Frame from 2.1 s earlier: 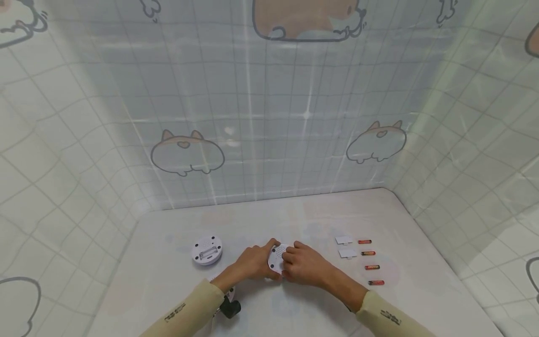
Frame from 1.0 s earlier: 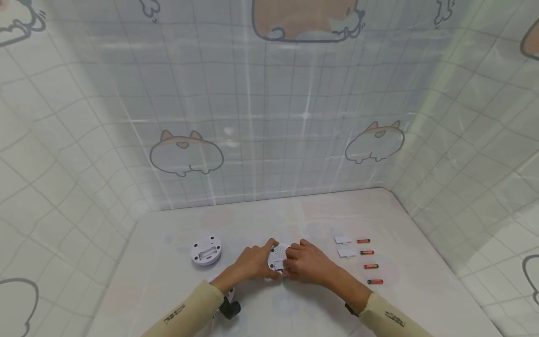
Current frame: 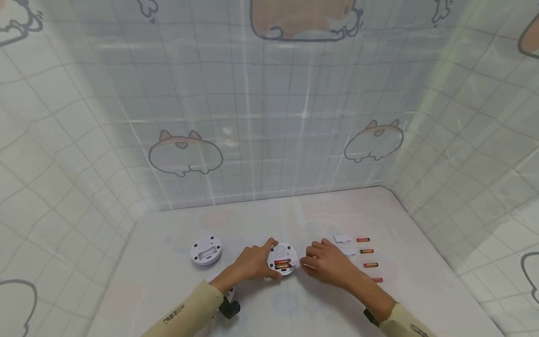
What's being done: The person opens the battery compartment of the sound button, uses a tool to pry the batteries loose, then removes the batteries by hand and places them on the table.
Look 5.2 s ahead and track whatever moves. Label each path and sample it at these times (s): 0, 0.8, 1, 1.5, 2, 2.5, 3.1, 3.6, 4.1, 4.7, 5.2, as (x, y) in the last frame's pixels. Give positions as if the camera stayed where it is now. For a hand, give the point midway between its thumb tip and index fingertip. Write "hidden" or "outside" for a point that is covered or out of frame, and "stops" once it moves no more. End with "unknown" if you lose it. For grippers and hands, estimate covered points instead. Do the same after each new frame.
white battery cover: (296, 264) (344, 269) (346, 270) (349, 268) (350, 267) hidden hidden hidden hidden hidden hidden
yellow-handled screwdriver: hidden (330, 269) (330, 269) (330, 269) (330, 269) (330, 269) (328, 270) (322, 256) (310, 254) (304, 254) (306, 251)
right hand: (295, 270) (341, 272) (347, 273) (349, 276) (348, 276) (330, 279) (325, 276) (320, 261) (305, 259) (295, 260) (298, 258)

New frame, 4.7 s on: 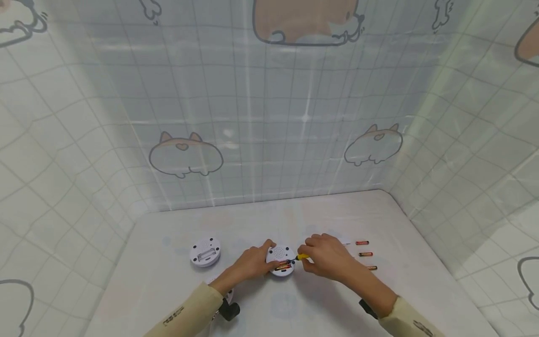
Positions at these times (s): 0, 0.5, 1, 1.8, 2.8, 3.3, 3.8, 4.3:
right hand: (295, 262) (297, 260) (301, 257) (303, 255) (304, 255) (303, 260) stops

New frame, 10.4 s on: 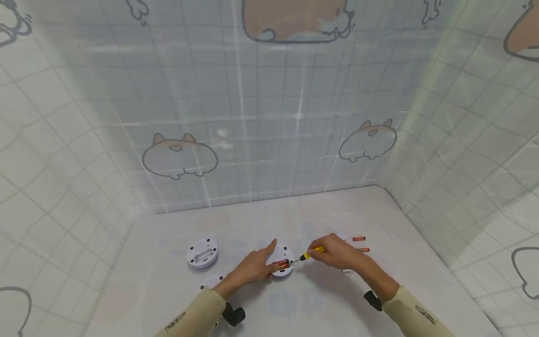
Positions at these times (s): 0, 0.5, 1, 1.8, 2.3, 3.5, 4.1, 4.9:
yellow-handled screwdriver: (308, 255) (310, 254) (306, 257) (312, 257) (312, 257) (312, 256) (313, 253) (320, 264)
right hand: (301, 258) (302, 258) (298, 264) (304, 257) (306, 257) (305, 255) (308, 256) (317, 269)

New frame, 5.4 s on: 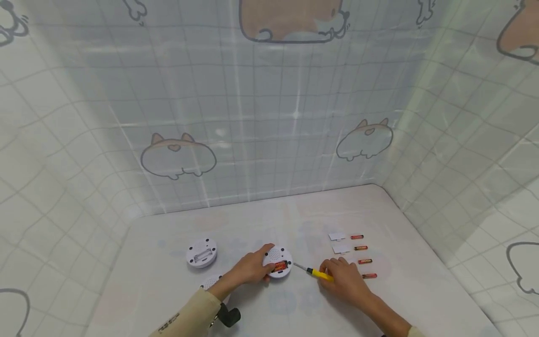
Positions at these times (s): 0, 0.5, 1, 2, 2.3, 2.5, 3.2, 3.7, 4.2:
orange and black battery: (280, 264) (280, 264) (280, 264) (282, 264) (291, 259) (300, 253) (337, 234) (348, 226) (352, 228)
right hand: (314, 281) (313, 282) (290, 264) (282, 265) (289, 260) (298, 256) (337, 237) (348, 228) (351, 230)

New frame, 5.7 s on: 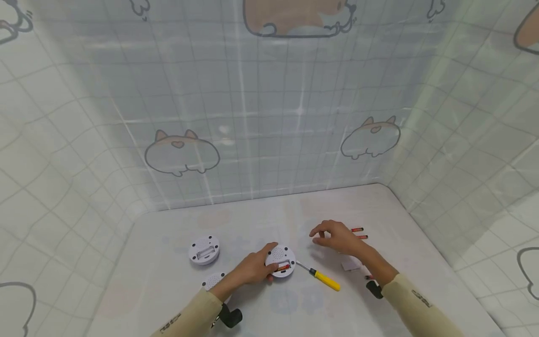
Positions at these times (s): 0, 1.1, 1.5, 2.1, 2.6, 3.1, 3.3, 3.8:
orange and black battery: (284, 268) (284, 268) (284, 268) (284, 267) (296, 259) (318, 240) (330, 230) (345, 221)
right hand: (306, 241) (275, 278) (274, 277) (277, 272) (290, 261) (314, 242) (326, 233) (343, 223)

